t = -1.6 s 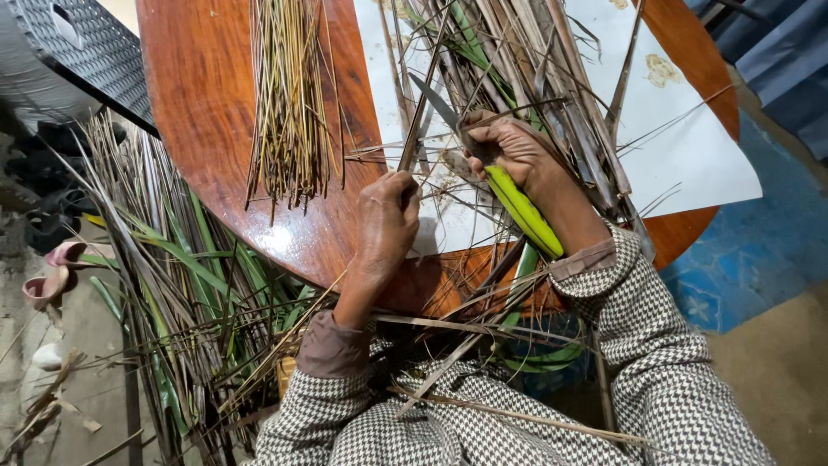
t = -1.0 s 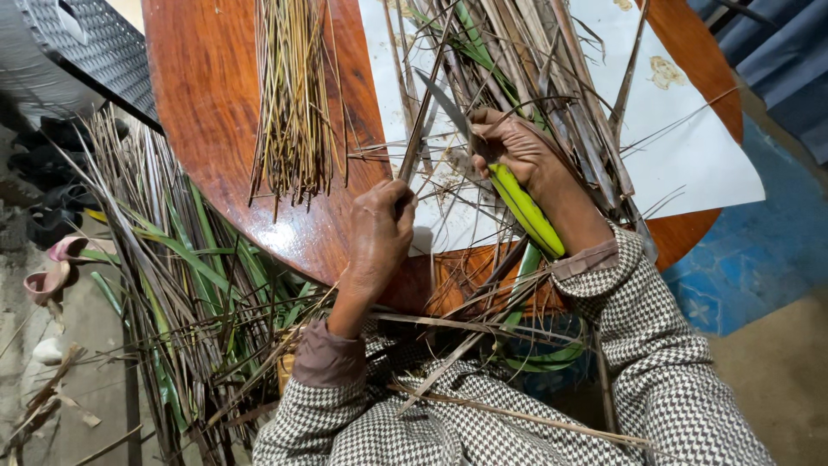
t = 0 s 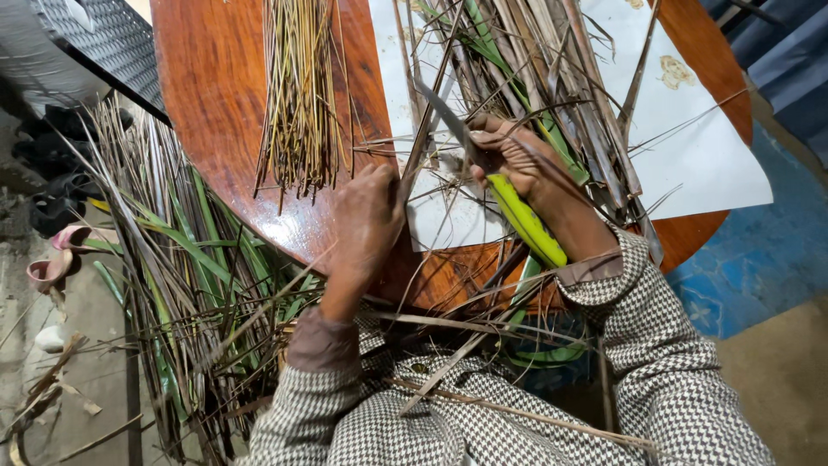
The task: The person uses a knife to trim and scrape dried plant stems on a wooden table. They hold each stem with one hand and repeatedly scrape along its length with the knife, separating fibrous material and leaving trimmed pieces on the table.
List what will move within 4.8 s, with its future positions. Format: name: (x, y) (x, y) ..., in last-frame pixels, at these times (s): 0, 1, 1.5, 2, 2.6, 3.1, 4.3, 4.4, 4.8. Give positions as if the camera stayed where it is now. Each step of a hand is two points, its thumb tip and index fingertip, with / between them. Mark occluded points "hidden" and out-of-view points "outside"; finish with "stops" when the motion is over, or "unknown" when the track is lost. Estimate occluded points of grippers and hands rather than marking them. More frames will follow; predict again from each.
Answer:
knife with lime-green handle: (489, 173) (493, 167) (501, 163) (475, 194) (491, 170) (484, 179) (485, 178) (484, 180) (490, 171)
long dried brown plant stem: (410, 173) (417, 151) (414, 157) (417, 141) (416, 151) (417, 148) (417, 145) (418, 145) (416, 156)
left hand: (402, 190)/(398, 191) (423, 187)/(425, 190) (413, 195)/(412, 194) (420, 170)/(417, 170) (419, 185)/(416, 186) (417, 180)/(417, 182) (427, 181)/(424, 179) (426, 178)/(423, 176) (422, 190)/(419, 194)
right hand: (475, 135)/(467, 124) (477, 135)/(467, 126) (488, 130)/(482, 119) (451, 162)/(438, 152) (471, 136)/(462, 126) (466, 145)/(457, 134) (467, 144)/(460, 134) (466, 144)/(459, 136) (472, 137)/(463, 129)

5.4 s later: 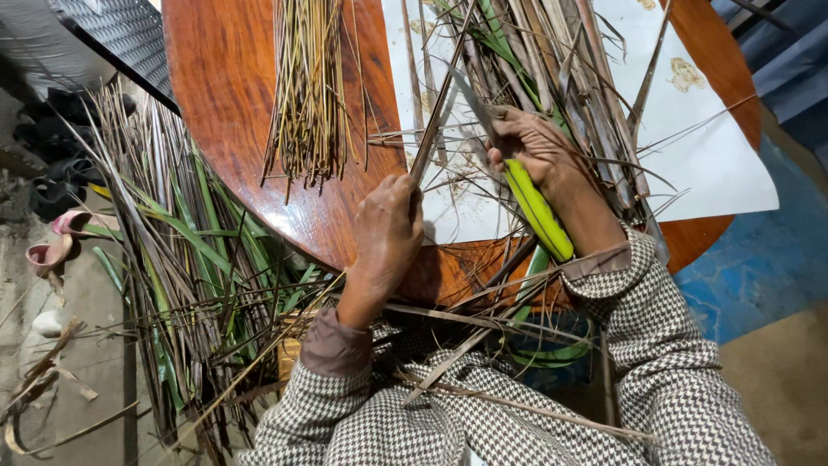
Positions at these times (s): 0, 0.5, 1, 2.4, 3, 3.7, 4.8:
knife with lime-green handle: (507, 160) (483, 192) (493, 177) (509, 158) (503, 171) (494, 182) (485, 193)
long dried brown plant stem: (419, 164) (428, 132) (420, 155) (427, 136) (427, 134) stops
left hand: (417, 198)/(414, 199) (430, 173)/(427, 164) (416, 204)/(420, 194) (433, 167)/(430, 165) stops
right hand: (492, 125)/(487, 116) (457, 158)/(449, 151) (476, 137)/(464, 128) (499, 121)/(494, 108) (484, 137)/(477, 119) (475, 145)/(463, 129) (464, 160)/(451, 147)

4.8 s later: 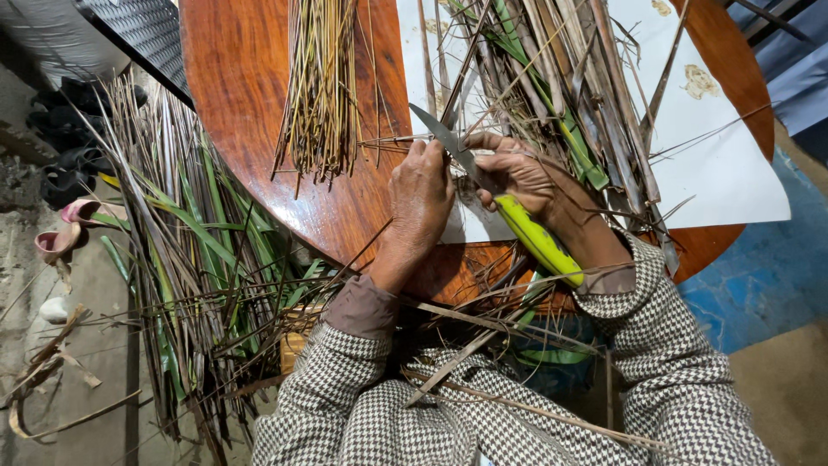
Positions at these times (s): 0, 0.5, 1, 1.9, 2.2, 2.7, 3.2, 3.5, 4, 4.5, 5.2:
knife with lime-green handle: (495, 194) (502, 186) (494, 194) (512, 175) (513, 178) (497, 191) (507, 183) (540, 156) (500, 194) (518, 171) (501, 193)
long dried brown plant stem: (442, 128) (439, 135) (441, 133) (438, 142) (440, 138) (440, 139) (439, 144) (437, 149) (440, 138) stops
left hand: (443, 164)/(441, 161) (449, 156)/(448, 161) (454, 161)/(454, 164) (449, 176)/(449, 174) (450, 176)/(448, 174) (457, 173)/(456, 164) (458, 178)/(452, 178) (450, 181)/(442, 183) (450, 170)/(445, 170) (453, 181)/(448, 182) (448, 169)/(443, 175)
right hand: (476, 160)/(464, 147) (486, 149)/(474, 132) (475, 160)/(465, 145) (497, 141)/(491, 132) (497, 139)/(494, 130) (474, 158)/(478, 151) (483, 145)/(484, 144) (525, 118)/(527, 117) (478, 166)/(474, 151) (508, 141)/(501, 133) (481, 163)/(475, 155)

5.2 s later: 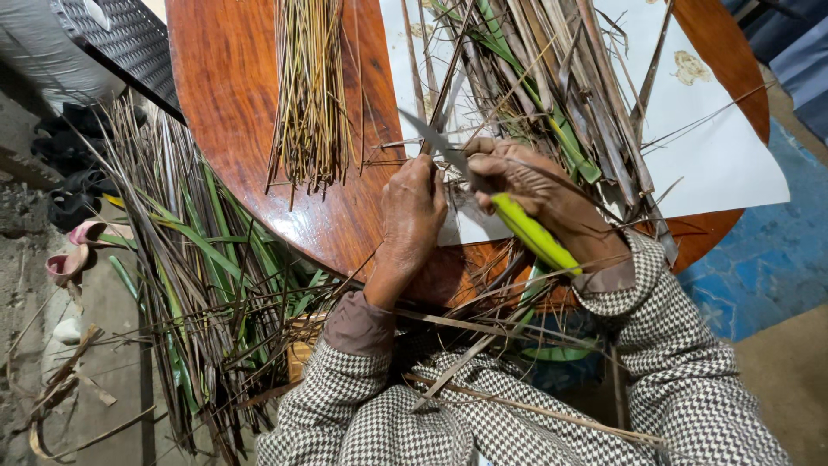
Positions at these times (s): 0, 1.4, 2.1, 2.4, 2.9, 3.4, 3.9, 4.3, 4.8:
knife with lime-green handle: (492, 193) (505, 178) (532, 148) (526, 154) (508, 167) (520, 162) (513, 165) (518, 164) (529, 148)
long dried brown plant stem: (427, 146) (428, 149) (423, 163) (424, 163) (428, 152) stops
left hand: (437, 173)/(432, 178) (443, 181)/(436, 182) (434, 195)/(426, 201) (426, 192)/(420, 197) (437, 181)/(434, 188) stops
right hand: (470, 165)/(463, 156) (488, 145)/(482, 138) (519, 117)/(512, 112) (514, 122)/(509, 115) (494, 140)/(488, 129) (508, 130)/(498, 120) (499, 131)/(493, 121) (505, 135)/(499, 123) (526, 120)/(523, 109)

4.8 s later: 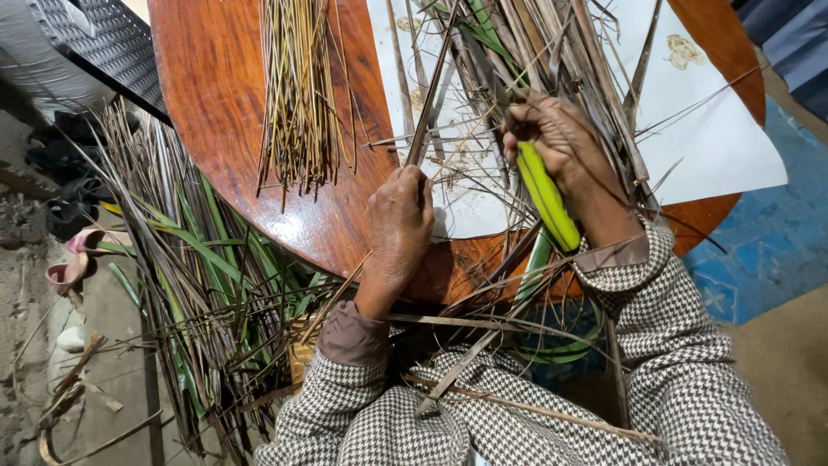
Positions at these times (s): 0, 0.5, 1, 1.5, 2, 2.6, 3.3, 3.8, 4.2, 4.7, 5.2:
knife with lime-green handle: (520, 142) (513, 148) (508, 160) (483, 192) (484, 187) (512, 153) (493, 175) (518, 158) (491, 187) (507, 162) (488, 183)
right hand: (516, 114)/(512, 102) (502, 116)/(497, 105) (494, 125)/(488, 111) (458, 165)/(448, 148) (460, 162)/(451, 149) (498, 124)/(496, 113) (473, 145)/(468, 136) (502, 127)/(494, 118) (473, 159)/(464, 151) (491, 133)/(484, 126) (468, 155)/(463, 146)

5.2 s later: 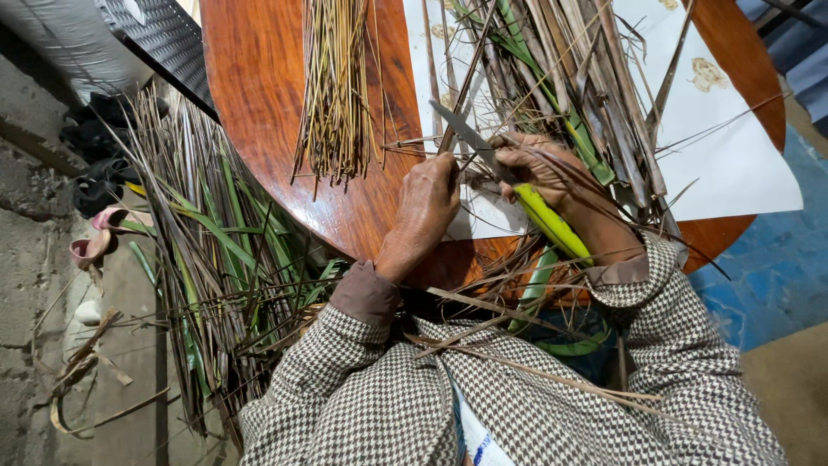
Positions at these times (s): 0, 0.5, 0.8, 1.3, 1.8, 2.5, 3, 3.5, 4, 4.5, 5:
knife with lime-green handle: (514, 184) (514, 182) (547, 143) (520, 169) (519, 173) (516, 175) (520, 174) (531, 160) (546, 148) (532, 164) (528, 166)
long dried brown plant stem: (445, 142) (446, 144) (444, 148) (441, 155) (444, 148) (445, 149) (444, 151) (442, 155) (441, 161) (446, 144) (444, 141)
left hand: (455, 177)/(452, 177) (454, 178)/(451, 177) (452, 183)/(451, 180) (452, 191)/(453, 187) (450, 186)/(451, 181) (447, 196)/(445, 182) (441, 196)/(441, 185) (443, 192)/(439, 188) (434, 198)/(433, 192) (458, 177)/(456, 172) (459, 179)/(453, 171)
right hand: (496, 155)/(492, 147) (497, 155)/(491, 143) (543, 120)/(542, 109) (508, 141)/(505, 122) (502, 147)/(498, 130) (504, 145)/(499, 131) (509, 144)/(502, 129) (523, 130)/(519, 120) (539, 119)/(538, 112) (519, 138)/(517, 132) (516, 137)/(511, 128)

